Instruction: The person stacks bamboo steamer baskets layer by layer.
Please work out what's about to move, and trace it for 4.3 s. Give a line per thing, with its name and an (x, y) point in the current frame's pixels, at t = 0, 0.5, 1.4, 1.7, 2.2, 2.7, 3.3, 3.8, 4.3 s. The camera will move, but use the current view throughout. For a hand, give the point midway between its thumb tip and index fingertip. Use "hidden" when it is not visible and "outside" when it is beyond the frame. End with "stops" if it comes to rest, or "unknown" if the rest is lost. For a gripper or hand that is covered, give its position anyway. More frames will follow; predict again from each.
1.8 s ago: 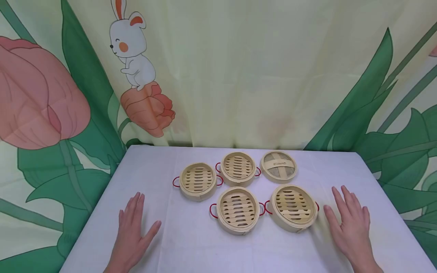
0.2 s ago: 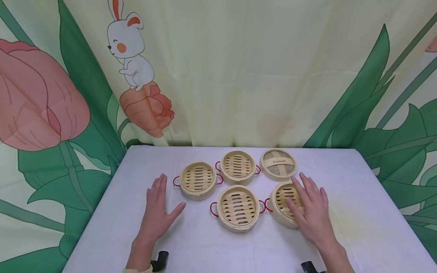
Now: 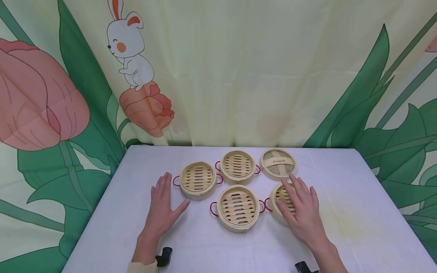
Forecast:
bamboo steamer basket with red handles: (238, 208) (238, 208) (238, 208) (238, 208) (238, 208) (237, 208) (237, 204) (232, 188) (227, 179)
left hand: (181, 189) (187, 184) (191, 183) stops
right hand: (281, 191) (263, 200) (247, 218) (247, 222) (248, 224) (250, 227) (248, 223) (244, 210) (238, 200)

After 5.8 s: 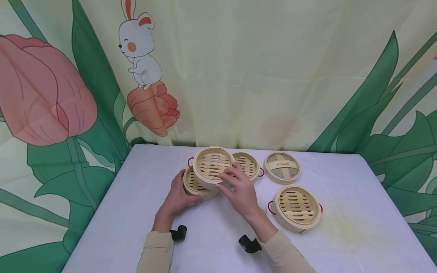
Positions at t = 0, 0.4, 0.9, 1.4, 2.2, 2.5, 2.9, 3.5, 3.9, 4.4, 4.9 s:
bamboo steamer basket with red handles: (214, 166) (207, 167) (201, 170) stops
left hand: (197, 184) (197, 184) (196, 183) (196, 183) (197, 183) (197, 183) (196, 184) (191, 180) (186, 176) (191, 173) (194, 174)
right hand: (220, 182) (211, 182) (205, 184) (203, 185) (204, 186) (204, 185) (209, 182) (217, 178) (229, 174) (240, 173) (243, 177)

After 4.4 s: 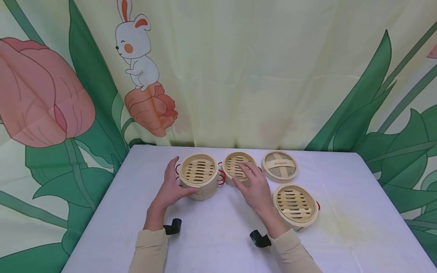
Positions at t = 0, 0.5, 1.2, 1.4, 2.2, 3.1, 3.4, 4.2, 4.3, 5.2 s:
bamboo steamer basket with red handles: (240, 168) (240, 168) (240, 168) (240, 168) (240, 167) (242, 160) (243, 158) (240, 150) (238, 150) (222, 150)
right hand: (237, 172) (241, 176) (242, 179) (244, 179) (244, 180) (246, 174) (247, 170) (243, 164) (241, 164) (225, 164)

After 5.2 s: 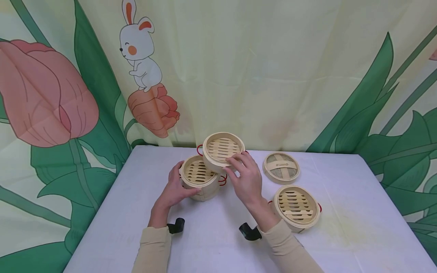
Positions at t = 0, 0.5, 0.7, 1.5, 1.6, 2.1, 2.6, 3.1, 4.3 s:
bamboo steamer basket with red handles: (224, 151) (214, 153) (211, 155) (201, 160) stops
right hand: (227, 165) (217, 168) (213, 169) (203, 173) (203, 173) (201, 176) (200, 176) (201, 177) (207, 171)

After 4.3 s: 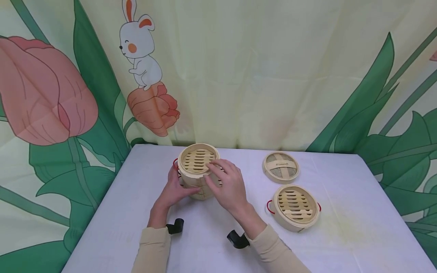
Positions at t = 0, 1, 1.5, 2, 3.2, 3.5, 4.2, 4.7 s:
left hand: (193, 174) (186, 165) (191, 165) stops
right hand: (208, 171) (233, 166) (251, 164) (266, 165) (284, 174) (286, 178) (293, 189) (301, 200)

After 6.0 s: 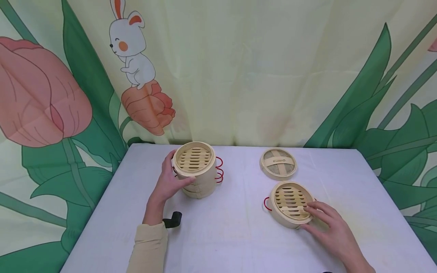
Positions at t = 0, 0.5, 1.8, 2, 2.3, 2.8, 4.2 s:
bamboo steamer basket with red handles: (292, 203) (291, 203) (288, 199) (288, 198) (289, 195) (285, 188) (259, 156)
right hand: (305, 218) (306, 221) (300, 217) (300, 216) (299, 212) (296, 206) (266, 174)

